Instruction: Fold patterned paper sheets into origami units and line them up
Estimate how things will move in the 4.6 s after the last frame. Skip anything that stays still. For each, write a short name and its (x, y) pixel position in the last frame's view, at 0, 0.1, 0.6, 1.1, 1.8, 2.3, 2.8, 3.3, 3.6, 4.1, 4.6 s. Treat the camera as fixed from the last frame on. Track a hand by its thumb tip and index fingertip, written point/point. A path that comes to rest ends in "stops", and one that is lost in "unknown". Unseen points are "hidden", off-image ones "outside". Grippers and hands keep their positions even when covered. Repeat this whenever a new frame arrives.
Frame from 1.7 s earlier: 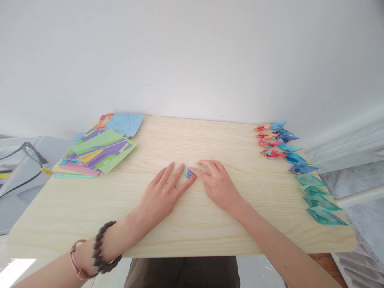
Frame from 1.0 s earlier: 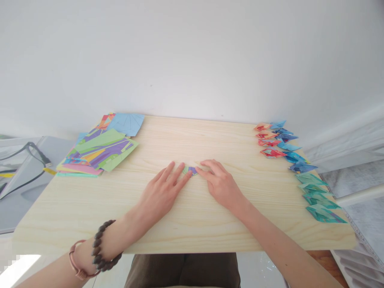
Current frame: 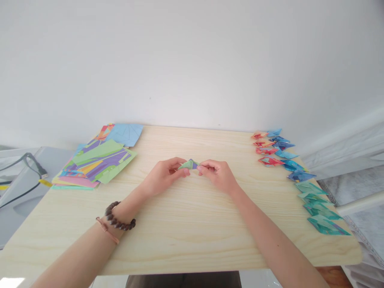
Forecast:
left hand: (190, 169)/(190, 165) (188, 170)/(189, 171) (186, 174)/(183, 183) (185, 174)/(185, 181) (183, 172)/(179, 180) (186, 176)/(191, 165) (189, 180)/(193, 168) (188, 177)/(191, 169) (181, 172)/(189, 162) (191, 178)/(193, 165) (190, 175)/(190, 166)
right hand: (201, 168)/(199, 172) (199, 171)/(199, 177) (198, 174)/(197, 179) (198, 173)/(197, 177) (198, 172)/(203, 185) (199, 171)/(209, 184) (196, 176)/(200, 180) (196, 177)/(196, 178) (195, 176)/(194, 179) (196, 173)/(195, 166) (195, 174)/(196, 171)

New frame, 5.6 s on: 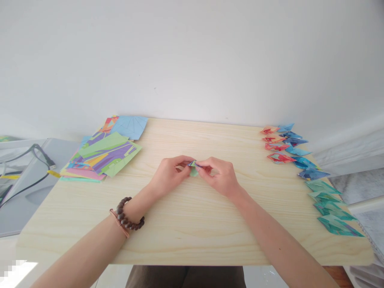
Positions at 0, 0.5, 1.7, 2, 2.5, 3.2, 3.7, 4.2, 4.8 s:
left hand: (193, 167)/(197, 162) (191, 172)/(201, 167) (181, 176)/(197, 170) (173, 180)/(197, 177) (172, 180)/(198, 180) (176, 182)/(197, 178) (179, 182)/(198, 179) (178, 183)/(198, 179) (176, 183)/(197, 179)
right hand: (201, 170)/(197, 166) (204, 172)/(200, 171) (205, 180)/(196, 173) (205, 181)/(196, 172) (204, 180)/(195, 171) (204, 176)/(194, 173) (207, 176)/(196, 170) (206, 173)/(199, 175) (209, 171)/(199, 173)

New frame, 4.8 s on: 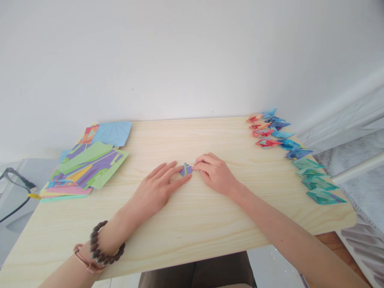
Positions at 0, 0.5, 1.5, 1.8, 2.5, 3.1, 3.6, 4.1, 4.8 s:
green and purple origami boat: (186, 170) (186, 170) (187, 170) (186, 172) (186, 172) (187, 171) (186, 171) (186, 175) (186, 159)
left hand: (169, 184)/(190, 176) (166, 191)/(190, 177) (171, 187)/(189, 178) (176, 188)/(189, 178) (168, 192)/(189, 181) (167, 194)/(191, 180) (169, 192)/(191, 181) (179, 185)/(185, 171) (184, 159)/(185, 157)
right hand: (201, 167)/(192, 170) (198, 167)/(189, 168) (197, 169)/(191, 168) (193, 170)/(192, 169) (200, 173)/(187, 172) (203, 173)/(191, 171) (204, 172)/(191, 172) (193, 172)/(192, 166) (192, 157)/(189, 157)

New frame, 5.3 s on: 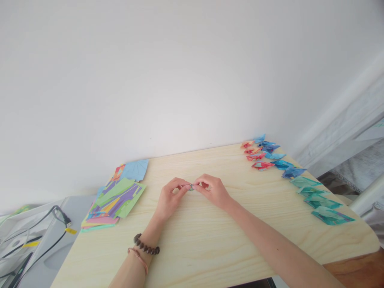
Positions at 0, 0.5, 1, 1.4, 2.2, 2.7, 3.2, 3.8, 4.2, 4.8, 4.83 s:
left hand: (189, 188)/(191, 187) (190, 189)/(192, 187) (187, 186)/(188, 187) (189, 189)/(190, 188) (186, 187)/(186, 185) (179, 182)/(179, 180) (175, 179)/(175, 180) (185, 185)/(181, 173) (189, 189)/(185, 176) (192, 193)/(189, 180) (192, 193)/(189, 180)
right hand: (195, 187)/(195, 188) (197, 187)/(196, 188) (196, 188)/(195, 190) (198, 187)/(193, 185) (197, 188)/(194, 187) (200, 183)/(199, 182) (201, 180)/(201, 179) (203, 180)/(203, 179) (201, 183)/(200, 182) (200, 190)/(192, 186) (200, 190)/(191, 186)

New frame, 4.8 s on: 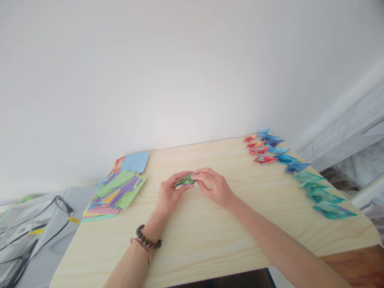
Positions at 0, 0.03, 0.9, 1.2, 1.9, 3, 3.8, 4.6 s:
green and purple origami boat: (187, 181) (187, 181) (186, 185) (188, 186) (190, 186) stops
left hand: (192, 186)/(190, 172) (192, 186)/(190, 172) (191, 189)/(191, 179) (191, 190)/(192, 182) (189, 193)/(189, 187) (188, 187)/(190, 189) (188, 189)/(189, 189) (190, 190)/(192, 183)
right hand: (201, 183)/(192, 178) (201, 183)/(192, 179) (199, 187)/(190, 185) (197, 189)/(191, 188) (198, 188)/(192, 188) (198, 186)/(194, 186) (197, 189)/(195, 188) (199, 188)/(199, 187)

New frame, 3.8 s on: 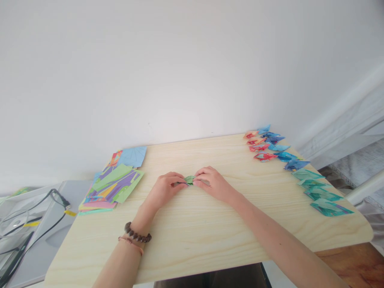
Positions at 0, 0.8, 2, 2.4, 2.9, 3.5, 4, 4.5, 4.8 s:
left hand: (186, 184)/(188, 184) (188, 185)/(191, 179) (188, 186)/(189, 185) (189, 186)/(190, 185) (190, 186)/(190, 182) (190, 186)/(190, 183) (186, 182)/(189, 181) (183, 179)/(186, 178) (183, 176)/(185, 174)
right hand: (196, 184)/(193, 183) (197, 183)/(198, 182) (194, 187)/(196, 182) (195, 187)/(193, 184) (195, 187)/(194, 182) (195, 186)/(193, 183) (196, 185)/(196, 182) (198, 181)/(196, 179) (198, 177)/(194, 177)

